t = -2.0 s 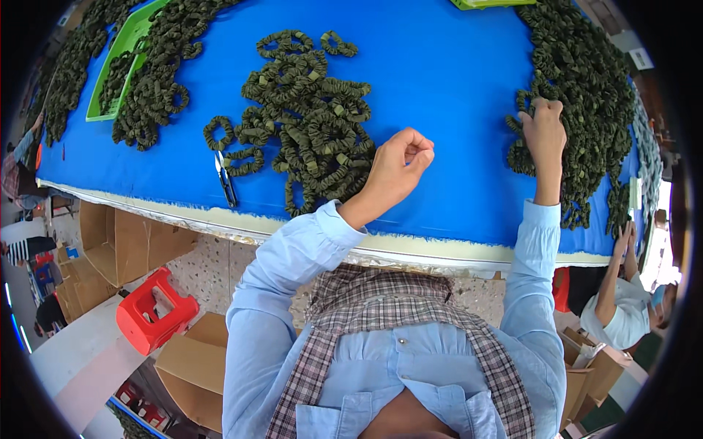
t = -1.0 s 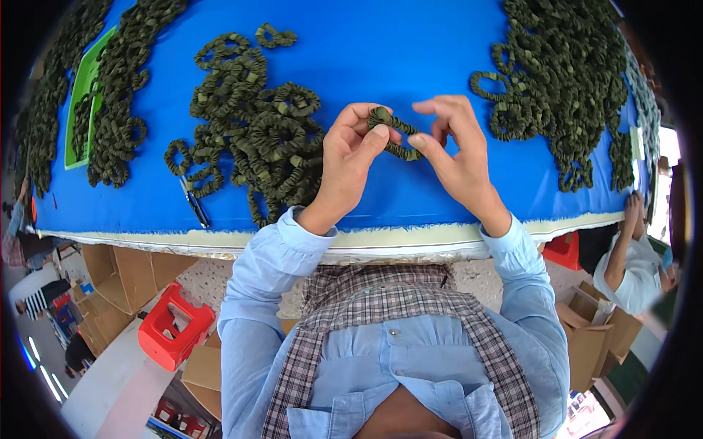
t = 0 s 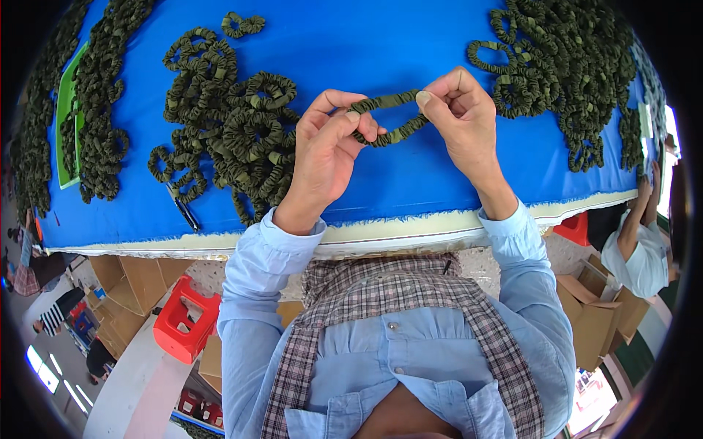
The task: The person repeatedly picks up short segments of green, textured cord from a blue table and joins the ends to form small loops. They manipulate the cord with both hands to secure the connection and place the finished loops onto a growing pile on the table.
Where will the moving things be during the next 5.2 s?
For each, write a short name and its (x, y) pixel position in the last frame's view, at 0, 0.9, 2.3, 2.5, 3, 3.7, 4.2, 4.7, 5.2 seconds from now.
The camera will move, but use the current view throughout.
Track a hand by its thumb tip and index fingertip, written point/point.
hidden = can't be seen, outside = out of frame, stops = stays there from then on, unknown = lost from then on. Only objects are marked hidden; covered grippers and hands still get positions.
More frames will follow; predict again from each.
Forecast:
dark green scrunchie loop: (390, 119) (395, 124) (394, 138) (393, 139) (379, 127) (404, 116) (384, 101) (380, 98) (377, 96)
left hand: (353, 114)/(361, 101) (360, 109)/(369, 120) (372, 115)/(378, 107) (380, 118)/(382, 109) (373, 113)/(366, 104) (370, 115)/(372, 107) (363, 110)/(370, 88) (366, 115)/(359, 89) (371, 115)/(361, 92)
right hand: (421, 94)/(431, 97) (430, 106)/(423, 76) (398, 126)/(393, 108) (401, 121)/(411, 116) (395, 129)/(397, 110) (429, 90)/(431, 84) (408, 122)/(403, 100) (402, 128)/(402, 107) (395, 131)/(393, 109)

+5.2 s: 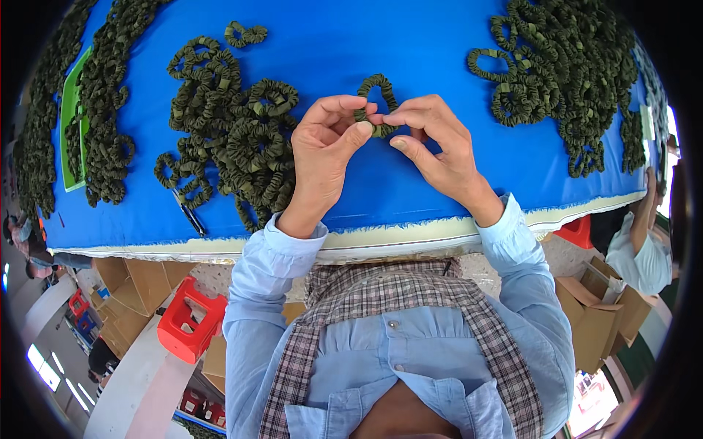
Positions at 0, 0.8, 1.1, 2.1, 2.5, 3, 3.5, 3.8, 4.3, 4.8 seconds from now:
dark green scrunchie loop: (377, 106) (297, 189) (169, 278) (257, 252) (287, 249) (291, 249) hidden hidden hidden hidden
dark green scrunchie loop: (194, 192) (194, 192) (194, 192) (194, 192) (194, 192) (194, 192) (205, 205) (223, 153) (181, 213) (311, 187)
small black thread snips: (190, 214) (190, 214) (179, 201) (345, 226) (352, 226) (347, 229) (312, 226) (304, 219) (224, 203) (203, 200)
left hand: (371, 125)/(362, 102) (316, 201)/(294, 167) (188, 285)/(162, 276) (282, 259)/(242, 249) (312, 255)/(272, 246) (314, 258)/(279, 246) (192, 217)/(175, 215) (222, 167)/(208, 156) (195, 243)/(155, 225) (305, 228)/(271, 180)
right hand: (395, 141)/(392, 119) (330, 189)/(333, 187) (186, 230)/(184, 222) (331, 252)/(325, 239) (346, 252)/(339, 237) (347, 246)/(339, 243) (307, 247)/(301, 229) (304, 238)/(299, 218) (231, 217)/(206, 203) (325, 191)/(319, 177)

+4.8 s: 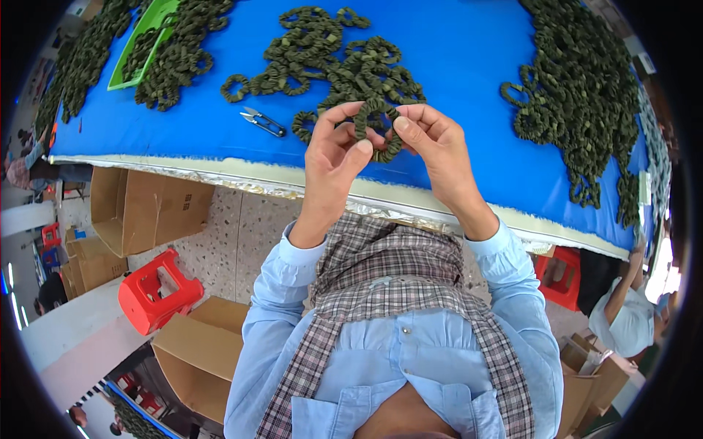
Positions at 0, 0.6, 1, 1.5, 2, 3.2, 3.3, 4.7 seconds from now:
dark green scrunchie loop: (378, 130) (422, 156) (428, 156) (437, 135) (429, 164) (455, 173) stops
left hand: (375, 144)/(356, 104) (411, 118)/(413, 127) (418, 122)/(422, 131) (419, 119)/(420, 118) (452, 147)/(448, 140) (423, 144)/(427, 150) (421, 143)/(424, 150) (460, 154)/(460, 147)
right hand: (401, 118)/(393, 116) (454, 133)/(442, 137) (456, 131)/(443, 136) (463, 143)/(456, 137) (453, 164)/(446, 164) (503, 165)/(500, 180) (501, 165)/(497, 178) (479, 172)/(471, 174)

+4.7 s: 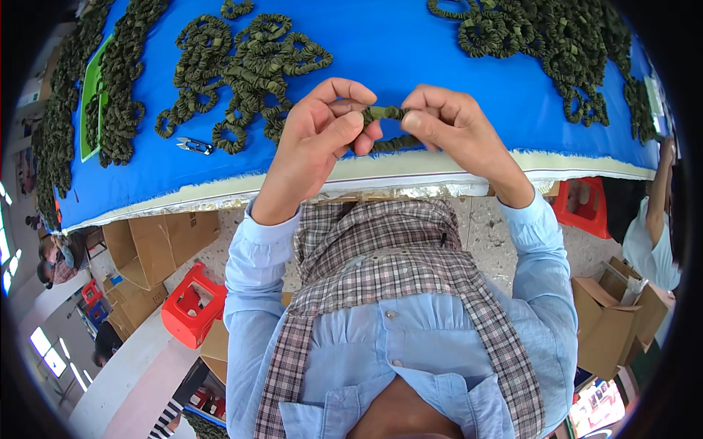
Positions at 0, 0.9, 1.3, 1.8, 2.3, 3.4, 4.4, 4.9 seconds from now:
dark green scrunchie loop: (389, 127) (386, 131) (382, 139) (385, 137) (383, 138) (384, 134) (386, 134) (394, 114)
left hand: (362, 112)/(370, 100) (322, 119)/(332, 120) (369, 131)/(373, 126) (364, 124)/(362, 128) (350, 123)/(364, 121) (366, 120)/(368, 106) (354, 117)/(355, 109) (374, 109)/(374, 93)
right hand: (406, 121)/(404, 124) (448, 85)/(448, 108) (412, 106)/(410, 122) (418, 102)/(414, 114) (411, 102)/(413, 118) (392, 123)/(388, 121) (409, 111)/(396, 114) (416, 92)/(397, 84)

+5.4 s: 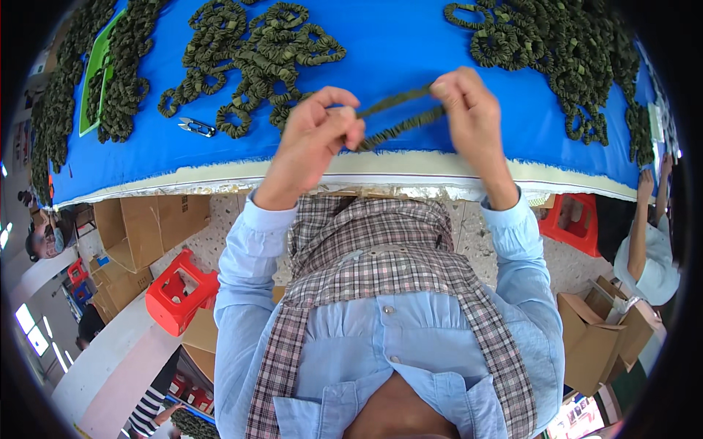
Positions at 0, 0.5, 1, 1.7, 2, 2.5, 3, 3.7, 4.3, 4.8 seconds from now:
dark green scrunchie loop: (398, 115) (380, 123) (366, 122) (378, 114) (382, 116) (395, 106) (391, 123) (386, 122) (390, 103) (386, 111)
left hand: (351, 106)/(355, 102) (361, 109)/(365, 111) (368, 96)/(371, 101) (340, 77)/(352, 84) (356, 81)/(366, 89) (374, 104)/(375, 96) (372, 102)/(378, 105) (368, 94)/(376, 100) (332, 100)/(336, 95) (351, 93)/(356, 95)
right hand: (436, 86)/(439, 88) (407, 90)/(398, 103) (386, 112)/(388, 122) (429, 121)/(415, 134) (423, 121)/(408, 129) (417, 88)/(410, 82) (407, 100)/(400, 107) (406, 104)/(397, 103) (429, 75)/(426, 80) (409, 91)/(405, 93)

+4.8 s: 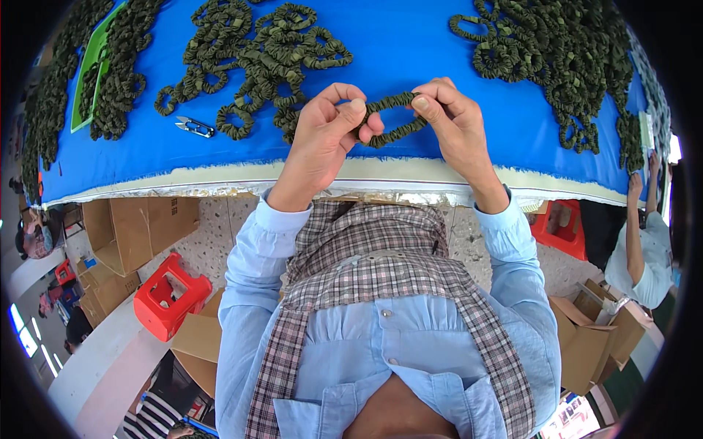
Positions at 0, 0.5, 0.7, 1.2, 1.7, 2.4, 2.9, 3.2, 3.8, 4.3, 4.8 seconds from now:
dark green scrunchie loop: (393, 119) (393, 121) (397, 117) (395, 114) (386, 105) (414, 75) (410, 83) (408, 80) (388, 90) (380, 72) (391, 92)
left hand: (361, 99)/(364, 101) (388, 101)/(385, 97) (372, 111)/(371, 103) (350, 111)/(351, 106) (374, 79)/(380, 83) (385, 49)/(395, 53) (381, 52)/(395, 59) (378, 53)/(392, 57) (391, 69)/(391, 71) (349, 33)/(358, 45) (394, 71)/(392, 72)
right hand: (416, 100)/(411, 101) (405, 116)/(402, 98) (419, 97)/(425, 90) (433, 92)/(435, 87) (406, 102)/(400, 84) (418, 60)/(411, 64) (422, 58)/(408, 76) (424, 54)/(404, 71) (400, 90)/(403, 102) (407, 91)/(409, 94) (402, 87)/(397, 93)

